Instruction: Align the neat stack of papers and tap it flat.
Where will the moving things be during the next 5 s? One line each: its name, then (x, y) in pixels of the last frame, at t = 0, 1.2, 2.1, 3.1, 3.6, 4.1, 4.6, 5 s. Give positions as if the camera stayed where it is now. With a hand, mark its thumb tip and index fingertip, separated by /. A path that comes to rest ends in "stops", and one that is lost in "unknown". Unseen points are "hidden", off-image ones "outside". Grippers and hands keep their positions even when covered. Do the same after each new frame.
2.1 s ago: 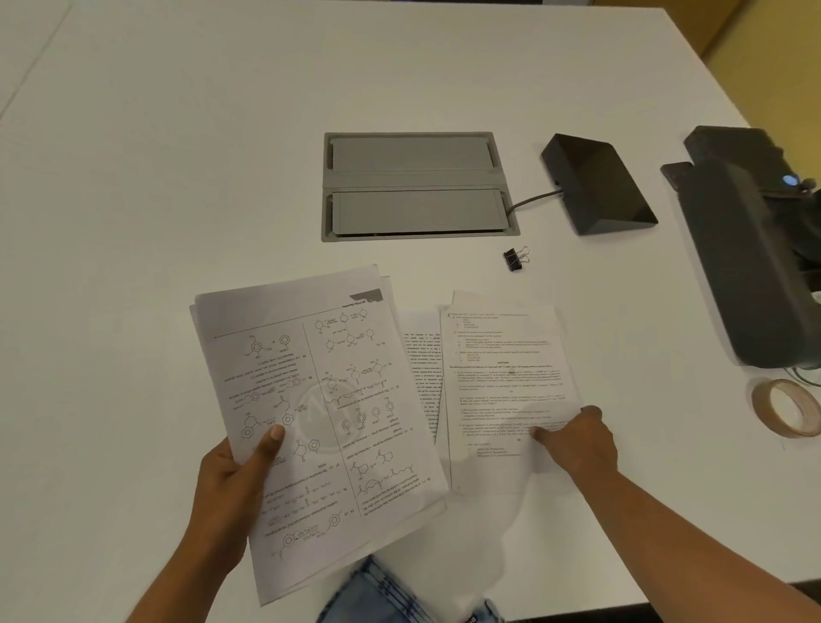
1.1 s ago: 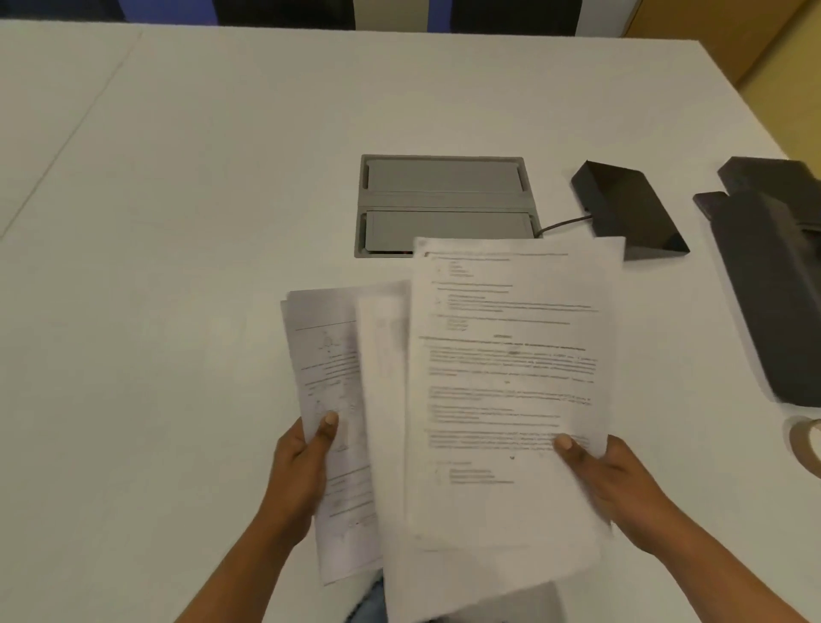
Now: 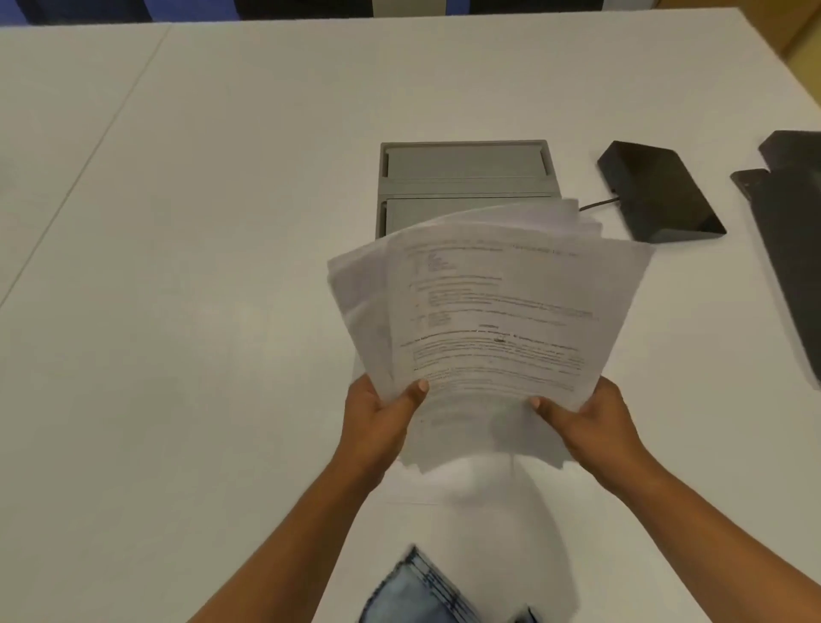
stack of printed question sheets: (490, 337) (579, 390) (583, 406) (597, 394) (630, 358) hidden hidden hidden
stack of papers with two-column text: hidden (427, 398) (421, 398) (425, 340) (492, 364) (477, 379) (470, 351) (468, 354)
left hand: (426, 380)/(424, 352) (414, 443)/(363, 421) (391, 448)/(353, 427) (352, 389)/(360, 374) (422, 397)/(418, 382) (432, 367)/(431, 342) (438, 336)/(423, 311) (393, 288)/(428, 331)
right hand: (528, 396)/(535, 365) (608, 428)/(605, 422) (612, 444)/(610, 437) (617, 423)/(610, 410) (583, 384)/(575, 355) (556, 384)/(544, 358) (510, 359)/(518, 319) (517, 345)/(516, 309)

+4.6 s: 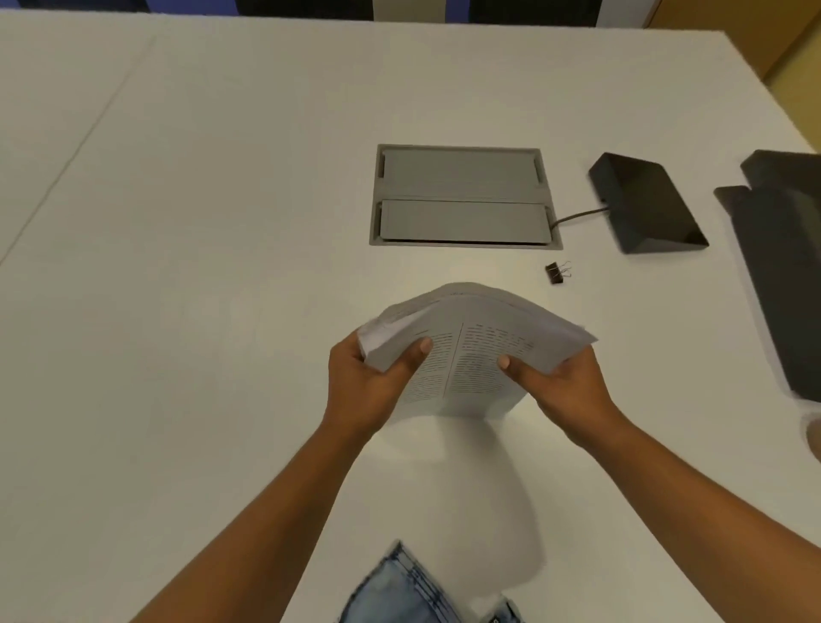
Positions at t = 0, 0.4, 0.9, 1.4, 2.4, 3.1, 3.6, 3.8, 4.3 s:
stack of papers with two-column text: (462, 349) (457, 351) (445, 353) (439, 352) (474, 296) (475, 286) (481, 286) (469, 282) (479, 270)
left hand: (432, 332)/(418, 307) (390, 282)/(422, 327) (373, 291)/(400, 294) (364, 274)/(394, 314) (433, 260)/(422, 243) (441, 296)/(439, 255) (440, 314)/(437, 281) (437, 315)/(431, 285) (451, 267)/(445, 229)
right hand: (501, 358)/(510, 318) (508, 343)/(508, 308) (500, 346)/(500, 316) (491, 366)/(496, 327) (507, 308)/(512, 266) (494, 314)/(500, 278) (482, 319)/(494, 289) (483, 321)/(489, 294) (500, 298)/(511, 263)

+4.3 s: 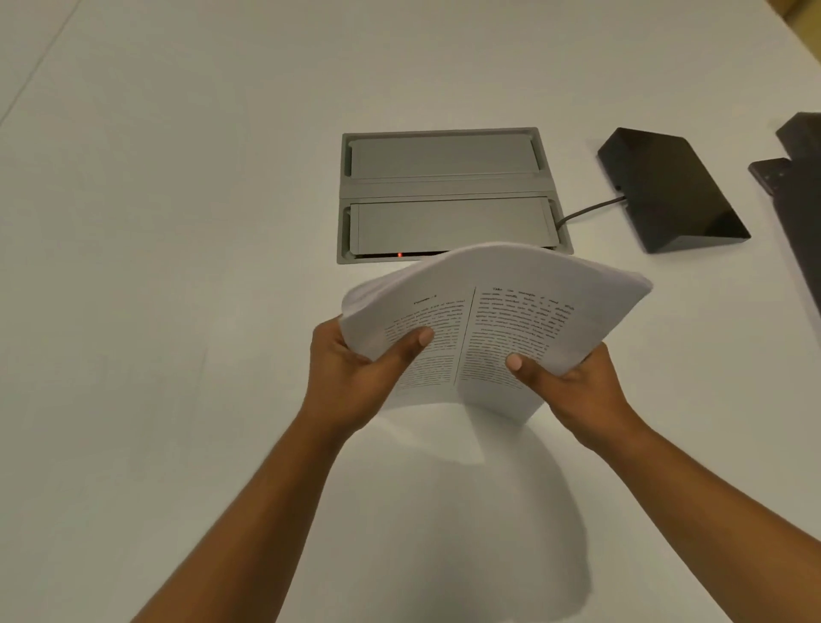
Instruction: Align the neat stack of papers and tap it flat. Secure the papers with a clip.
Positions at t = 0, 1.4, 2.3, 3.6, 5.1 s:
stack of papers with two-column text: (475, 328) (440, 419) (440, 413) (439, 416) (448, 403)
black binder clip: (566, 286) (566, 286) (518, 279) (411, 301) (392, 295)
left hand: (433, 328)/(418, 282) (378, 335)/(380, 324) (378, 337)/(380, 327) (380, 339)/(381, 329) (384, 375)/(394, 369)
right hand: (507, 357)/(519, 310) (539, 344)/(552, 338) (524, 276)/(530, 279) (425, 295)/(420, 285) (504, 372)/(489, 362)

